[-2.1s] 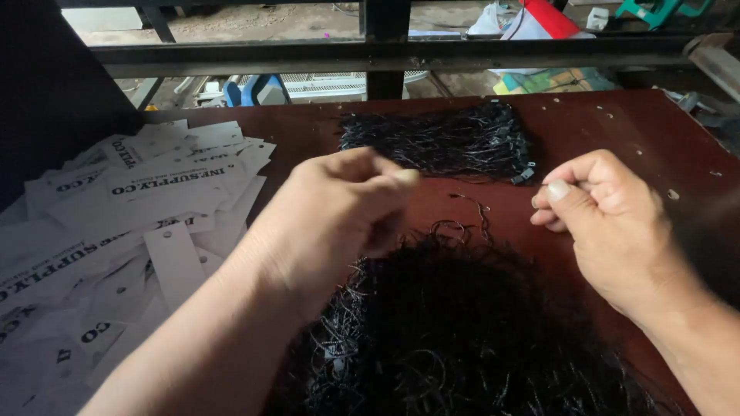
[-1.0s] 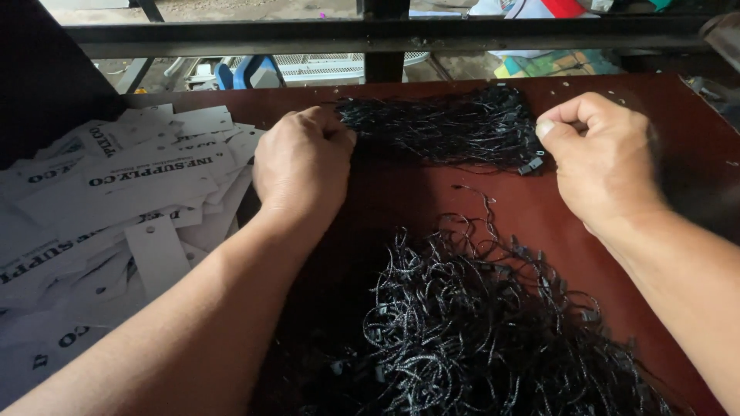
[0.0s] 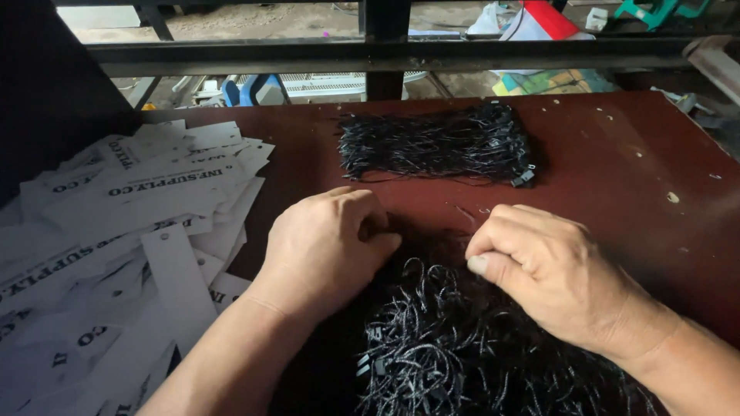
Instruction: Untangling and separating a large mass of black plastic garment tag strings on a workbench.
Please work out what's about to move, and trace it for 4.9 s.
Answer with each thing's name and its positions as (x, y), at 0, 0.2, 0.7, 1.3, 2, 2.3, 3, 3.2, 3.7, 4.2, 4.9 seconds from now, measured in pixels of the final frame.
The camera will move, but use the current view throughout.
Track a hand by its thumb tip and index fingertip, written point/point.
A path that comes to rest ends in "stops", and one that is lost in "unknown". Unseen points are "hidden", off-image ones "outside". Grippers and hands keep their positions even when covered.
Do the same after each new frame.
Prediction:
tangled pile of black tag strings: (462, 341) (462, 341) (495, 344) (504, 339) (500, 342) (501, 342) (503, 344) (498, 343) (491, 337) (503, 348) (503, 348)
left hand: (393, 243)/(375, 236) (384, 219)/(364, 237) (485, 332)/(459, 267) (475, 285)/(446, 213) (450, 282)/(421, 223) (447, 285)/(433, 253) (494, 225)/(474, 180) (464, 252)/(466, 256) (423, 256)/(432, 261) (506, 241)/(494, 211) (510, 246)/(489, 247)
right hand: (473, 255)/(482, 268) (473, 261)/(477, 261) (487, 264)/(469, 244) (505, 238)/(503, 227) (496, 239)/(496, 244) (489, 257)/(487, 252) (514, 235)/(502, 232) (509, 236)/(506, 208) (521, 220)/(514, 209) (515, 228)/(505, 209) (507, 244)/(500, 221)

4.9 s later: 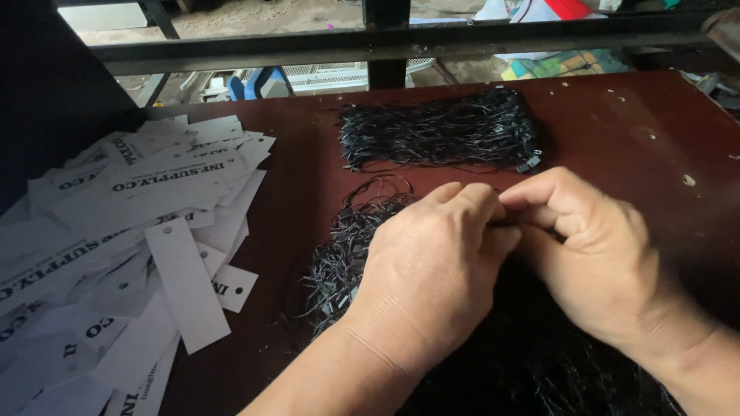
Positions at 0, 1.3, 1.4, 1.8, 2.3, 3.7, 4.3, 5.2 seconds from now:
tangled pile of black tag strings: (497, 335) (497, 335) (497, 335) (497, 335) (497, 335) (497, 335) (497, 335) (469, 316)
black tag string: (504, 222) (484, 224) (485, 224) (482, 216) (530, 196) (437, 129) hidden hidden
left hand: (508, 232)/(486, 234) (477, 219)/(460, 257) (474, 221)/(459, 251) (459, 217)/(454, 243) (500, 235)/(504, 259) (350, 133)/(348, 132) (317, 151)/(319, 163) (395, 224)/(393, 230)
right hand: (507, 231)/(499, 208) (485, 224)/(480, 227) (490, 219)/(484, 223) (504, 219)/(500, 212) (569, 169)/(549, 169) (530, 118)/(519, 117) (484, 226)/(469, 210) (506, 241)/(487, 222)

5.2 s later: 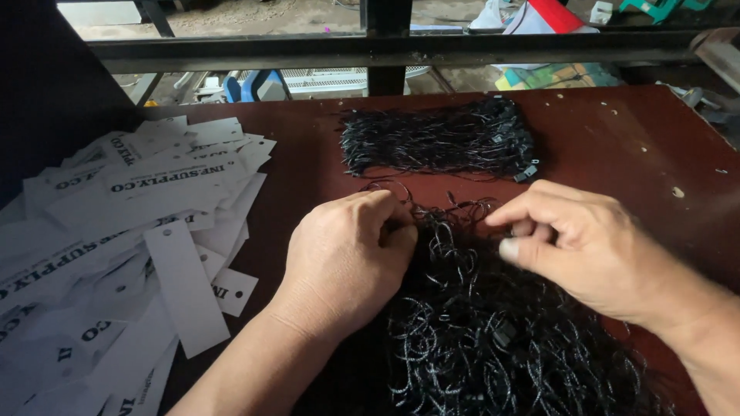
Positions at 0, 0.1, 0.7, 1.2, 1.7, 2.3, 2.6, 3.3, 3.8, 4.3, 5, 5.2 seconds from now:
tangled pile of black tag strings: (474, 324) (474, 325) (475, 326) (477, 328) (522, 339) (522, 339) (522, 339) (489, 328) (483, 327) (444, 315) stops
black tag string: hidden hidden (500, 257) (523, 269) (554, 231) (510, 215) (511, 205) (529, 207) (541, 209) (512, 199) (409, 186) (429, 204)
left hand: (400, 230)/(396, 237) (402, 230)/(397, 236) (401, 228)/(399, 240) (398, 231)/(395, 244) (438, 186)/(448, 181) (504, 262)/(501, 256) (495, 253)/(506, 253) (455, 227)/(445, 243) (462, 220)/(455, 223) (533, 199)/(514, 206) (395, 143)/(391, 147) (429, 176)/(426, 192)
right hand: (508, 250)/(489, 230) (505, 257)/(491, 245) (509, 260)/(525, 267) (531, 267)/(545, 277) (556, 230)/(537, 211) (519, 224)/(518, 212) (524, 216)/(516, 200) (517, 283)/(541, 296) (557, 183)/(531, 174) (520, 196)/(516, 192) (506, 250)/(492, 235) (502, 213)/(488, 161)

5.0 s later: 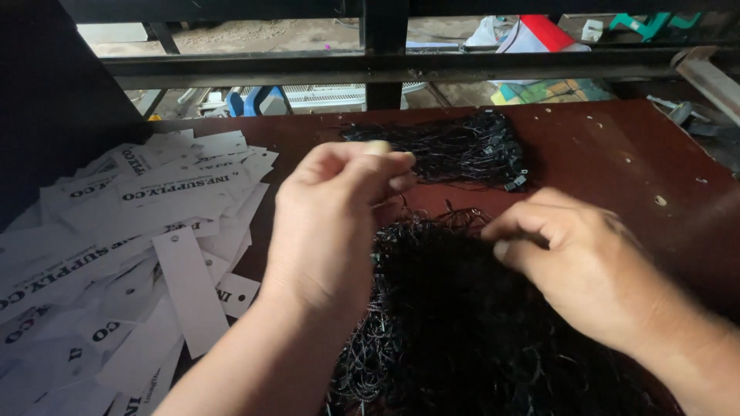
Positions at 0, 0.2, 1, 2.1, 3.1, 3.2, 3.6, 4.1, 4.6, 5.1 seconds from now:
tangled pile of black tag strings: (468, 329) (468, 329) (468, 329) (468, 329) (468, 329) (468, 329) (468, 329) (468, 329) (468, 329) (444, 320)
black tag string: (405, 191) (424, 208) (495, 204) (532, 202) (462, 167) (452, 166) (439, 146) (438, 146) hidden hidden
left hand: (391, 151)/(388, 155) (423, 182)/(421, 197) (519, 239)/(496, 273) (477, 219)/(453, 253) (377, 164)/(378, 185) (363, 168)/(357, 184) (350, 147)/(356, 148) (354, 154)/(351, 139) (371, 201)/(347, 229) (399, 242)/(383, 243)
right hand: (497, 252)/(484, 239) (492, 216)/(477, 168) (510, 181)/(507, 187) (602, 156)/(592, 163) (560, 156)/(555, 162) (552, 157)/(547, 162) (532, 144)/(525, 145) (532, 144)/(519, 140) (526, 209)/(511, 193) (504, 243)/(503, 235)

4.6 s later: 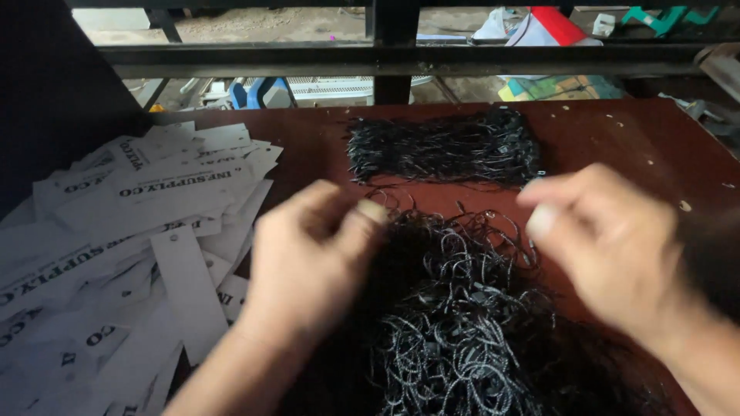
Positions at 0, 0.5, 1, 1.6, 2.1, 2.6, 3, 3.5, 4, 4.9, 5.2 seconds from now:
tangled pile of black tag strings: (451, 324) (456, 337) (453, 334) (451, 336) (473, 350) (473, 350) (473, 350) (471, 346) (443, 328) stops
black tag string: hidden hidden (505, 262) (526, 248) (526, 243) (526, 222) (534, 238) (495, 228) (492, 209) (514, 203) (483, 193)
left hand: (378, 208)/(353, 238) (406, 251)/(389, 251) (402, 250)/(388, 252) (402, 250)/(388, 254) (407, 204)/(402, 211) (513, 233)/(499, 250) (505, 245)/(515, 266) (392, 216)/(410, 220) (469, 209)/(469, 192) (479, 226)/(466, 240) (405, 185)/(400, 202)
right hand: (541, 217)/(526, 200) (517, 252)/(515, 243) (507, 273)/(477, 241) (535, 253)/(542, 250) (523, 241)/(525, 234) (537, 224)/(534, 216) (519, 242)/(503, 225) (559, 212)/(547, 211) (536, 227)/(509, 222) (567, 167)/(569, 152) (571, 194)/(578, 197)

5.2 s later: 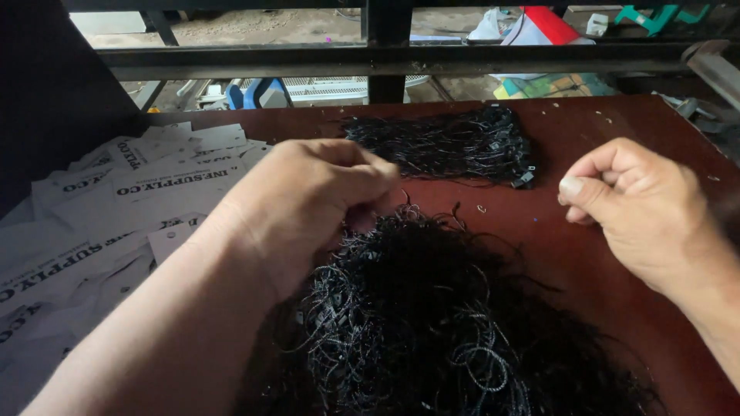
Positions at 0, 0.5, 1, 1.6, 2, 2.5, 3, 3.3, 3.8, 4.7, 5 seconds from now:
black tag string: (476, 183) (451, 177) (444, 174) (446, 141) (444, 141) hidden hidden hidden hidden hidden hidden
left hand: (399, 173)/(394, 190) (428, 170)/(427, 172) (353, 167)/(349, 184) (350, 141)/(349, 143) (357, 145)/(359, 143) (369, 181)/(355, 210) (363, 207)/(358, 222) (361, 238)/(350, 234) (356, 231)/(339, 221) (408, 235)/(396, 240) (400, 220)/(388, 217)
right hand: (563, 184)/(570, 187) (511, 166)/(512, 106) (544, 178)/(529, 176) (546, 133)/(541, 135) (539, 136)/(533, 134) (498, 210)/(486, 188) (472, 239)/(468, 221) (477, 227)/(474, 207) (482, 218)/(479, 209) (436, 256)/(428, 231) (433, 245)/(422, 242)

